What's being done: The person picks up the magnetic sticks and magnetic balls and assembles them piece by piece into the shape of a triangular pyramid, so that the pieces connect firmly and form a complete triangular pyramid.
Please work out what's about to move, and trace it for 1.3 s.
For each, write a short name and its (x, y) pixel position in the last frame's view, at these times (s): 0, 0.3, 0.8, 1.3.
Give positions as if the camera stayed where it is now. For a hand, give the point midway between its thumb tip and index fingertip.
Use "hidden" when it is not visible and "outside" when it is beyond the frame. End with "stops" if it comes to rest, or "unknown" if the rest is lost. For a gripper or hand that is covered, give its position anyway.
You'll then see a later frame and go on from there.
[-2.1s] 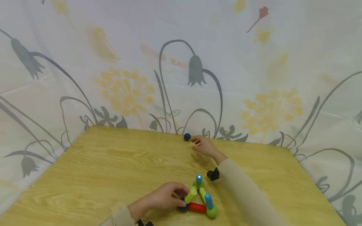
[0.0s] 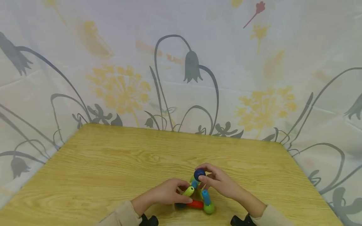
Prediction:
right hand: (199, 171) (205, 175) (197, 171) (197, 179)

